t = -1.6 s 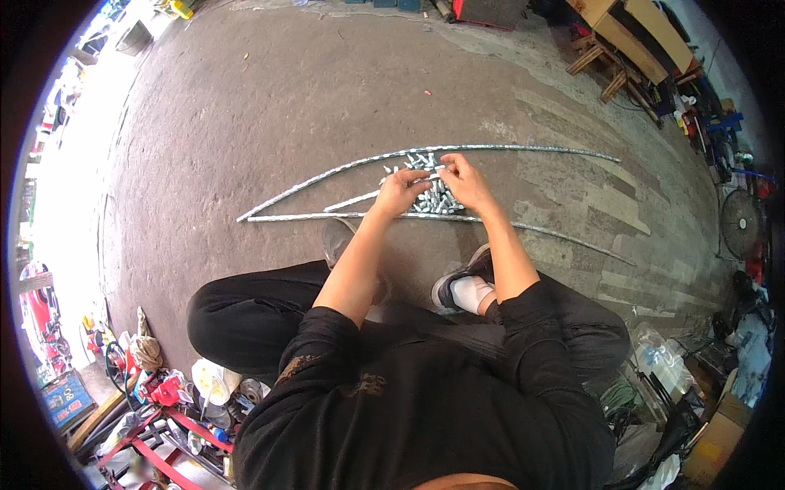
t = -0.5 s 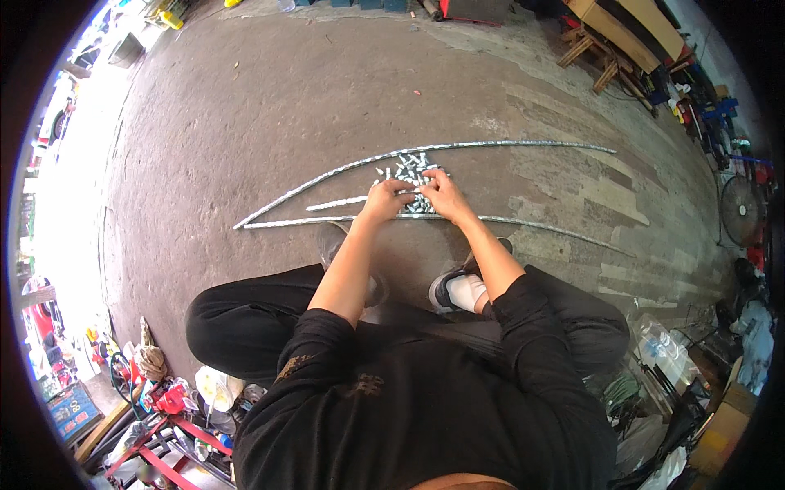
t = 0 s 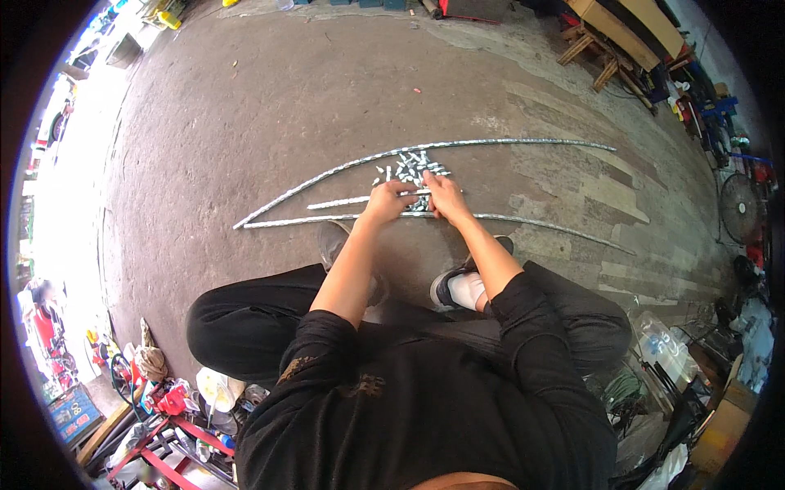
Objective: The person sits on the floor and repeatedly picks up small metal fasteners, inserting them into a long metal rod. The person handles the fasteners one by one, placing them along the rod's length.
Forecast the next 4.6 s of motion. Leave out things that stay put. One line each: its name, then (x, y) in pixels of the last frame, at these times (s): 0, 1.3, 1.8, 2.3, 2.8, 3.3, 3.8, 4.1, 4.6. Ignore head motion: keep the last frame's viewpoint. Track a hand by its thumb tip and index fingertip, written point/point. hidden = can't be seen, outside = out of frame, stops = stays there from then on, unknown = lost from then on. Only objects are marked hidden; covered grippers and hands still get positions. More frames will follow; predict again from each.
right hand: (425, 177)/(424, 190) (425, 179)/(421, 184) (435, 209)/(445, 189) (446, 184)/(441, 177) (442, 187)/(436, 180) (438, 175)/(437, 176) stops

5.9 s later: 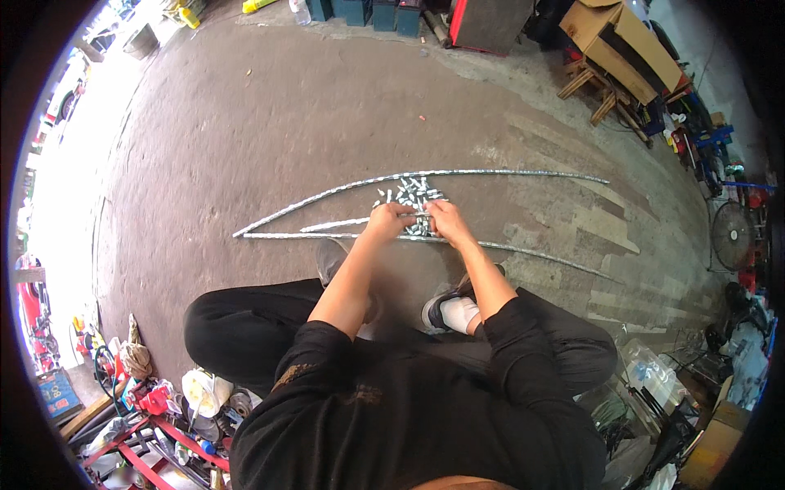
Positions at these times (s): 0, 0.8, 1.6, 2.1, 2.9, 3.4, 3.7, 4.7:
left hand: (414, 221)/(412, 210) (412, 217)/(411, 209) (416, 216)/(415, 207) (424, 216)/(424, 207) (426, 210)/(423, 202) (425, 209)/(422, 200) (425, 212)/(422, 202) (423, 217)/(420, 206)
right hand: (429, 203)/(425, 206) (426, 211)/(425, 206) (412, 219)/(422, 207) (445, 202)/(447, 197) (442, 207)/(445, 198) (441, 201)/(441, 200) (439, 193)/(444, 200) (437, 199)/(438, 197)

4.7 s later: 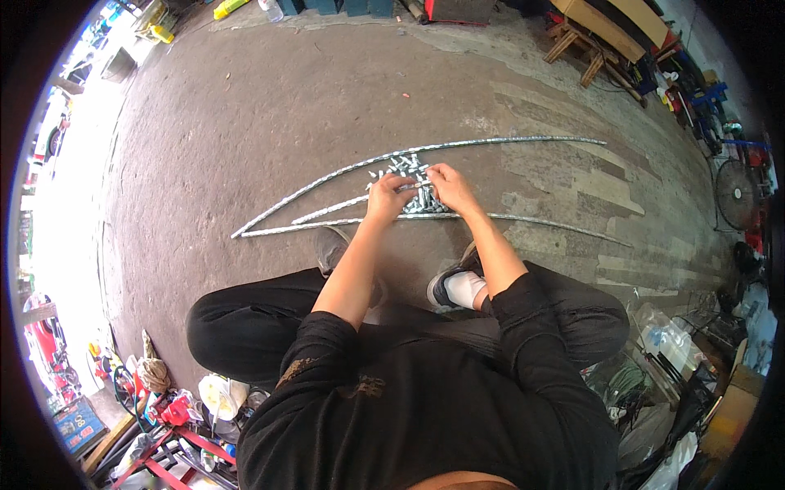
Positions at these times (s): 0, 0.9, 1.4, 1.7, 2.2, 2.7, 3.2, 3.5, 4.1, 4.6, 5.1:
right hand: (429, 174)/(430, 172) (429, 169)/(427, 171) (427, 174)/(430, 174) (429, 175)/(428, 174) (428, 175)/(428, 172) (420, 199)/(432, 192) (425, 203)/(426, 194) (433, 181)/(433, 177) (428, 182)/(429, 174) (426, 172)/(432, 192) (430, 174)/(430, 174)

